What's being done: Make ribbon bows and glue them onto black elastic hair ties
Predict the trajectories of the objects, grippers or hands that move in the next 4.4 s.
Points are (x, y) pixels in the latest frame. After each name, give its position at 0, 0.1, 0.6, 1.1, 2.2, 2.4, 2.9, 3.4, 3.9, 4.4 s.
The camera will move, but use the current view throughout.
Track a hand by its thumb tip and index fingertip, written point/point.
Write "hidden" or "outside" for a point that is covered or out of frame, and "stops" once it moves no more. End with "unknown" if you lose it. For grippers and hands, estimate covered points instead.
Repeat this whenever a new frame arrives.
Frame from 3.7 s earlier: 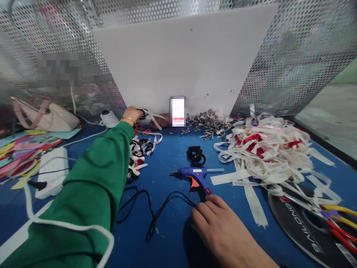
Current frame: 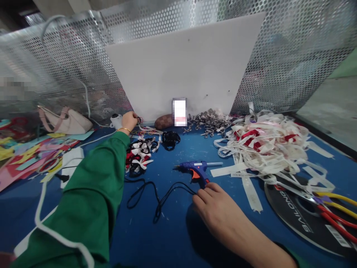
red satin ribbon: (248, 136) (248, 136) (248, 136) (248, 136) (248, 136) (248, 136) (248, 133) (258, 124) (266, 122) (340, 68)
right hand: (195, 202)/(198, 210) (196, 201)/(198, 209) (195, 202)/(199, 209) (195, 202)/(199, 208) (208, 180)/(207, 180) (243, 154)/(235, 154) (252, 132)/(248, 132) (271, 120)/(263, 117) (283, 112)/(276, 108) outside

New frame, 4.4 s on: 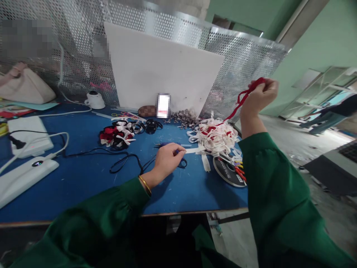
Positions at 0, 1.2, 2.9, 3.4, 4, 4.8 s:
blue hot glue gun: (166, 146) (174, 151) (89, 122) (86, 132) (92, 130) (92, 130)
red satin ribbon: (245, 94) (198, 146) (91, 123) (89, 131) (177, 130) (194, 134)
left hand: (183, 152)/(185, 153) (177, 163)/(170, 157) (71, 188)/(79, 184) (69, 187)/(75, 186) (174, 122)/(175, 129) (182, 144)/(178, 146)
right hand: (270, 83)/(262, 74) (204, 137)/(197, 137) (81, 128)/(95, 130) (79, 139)/(97, 133) (178, 142)/(175, 132) (198, 127)/(195, 128)

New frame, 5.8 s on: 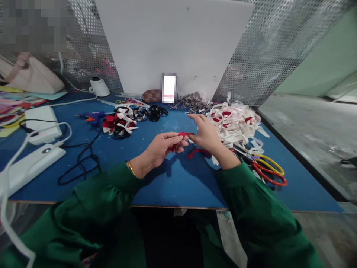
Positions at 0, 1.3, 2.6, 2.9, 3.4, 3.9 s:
red satin ribbon: (183, 137) (172, 122) (187, 141) stops
left hand: (185, 137)/(187, 139) (166, 117)/(164, 106) (183, 141)/(190, 130) (186, 149)/(194, 138) (189, 150)/(194, 144) (188, 152)/(198, 139)
right hand: (186, 131)/(185, 120) (183, 134)/(179, 127) (187, 132)/(180, 132) (189, 129)/(186, 129) (187, 128)/(187, 130) (185, 135)/(189, 136)

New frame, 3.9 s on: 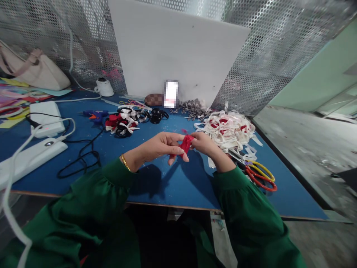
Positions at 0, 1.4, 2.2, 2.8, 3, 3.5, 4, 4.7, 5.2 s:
red satin ribbon: (186, 143) (184, 137) (176, 128) (178, 129) (178, 130) (181, 136) (185, 139) (183, 136) (181, 134)
left hand: (186, 152)/(196, 141) (182, 142)/(190, 129) (177, 130)/(179, 114) (176, 135)/(181, 120) (177, 135)/(181, 121) (181, 142)/(187, 131) (183, 146)/(189, 141) (186, 143)/(191, 135) (184, 141)/(189, 128)
right hand: (184, 137)/(187, 139) (191, 127)/(187, 128) (179, 134)/(177, 135) (182, 132)/(181, 132) (187, 130)/(187, 127) (185, 136)/(180, 137) (184, 138)/(184, 130) (188, 131)/(181, 131) (183, 137)/(183, 135)

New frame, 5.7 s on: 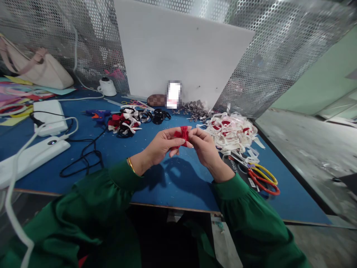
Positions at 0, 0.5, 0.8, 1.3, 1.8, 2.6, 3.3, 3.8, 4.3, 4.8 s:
right hand: (188, 136)/(190, 138) (186, 138)/(184, 138) (191, 132)/(192, 138) (185, 140)/(180, 141) (186, 140)/(188, 143) (188, 137)/(185, 133) (186, 141)/(186, 140) (186, 140)/(184, 140) (189, 140)/(186, 140) (187, 138)/(188, 139)

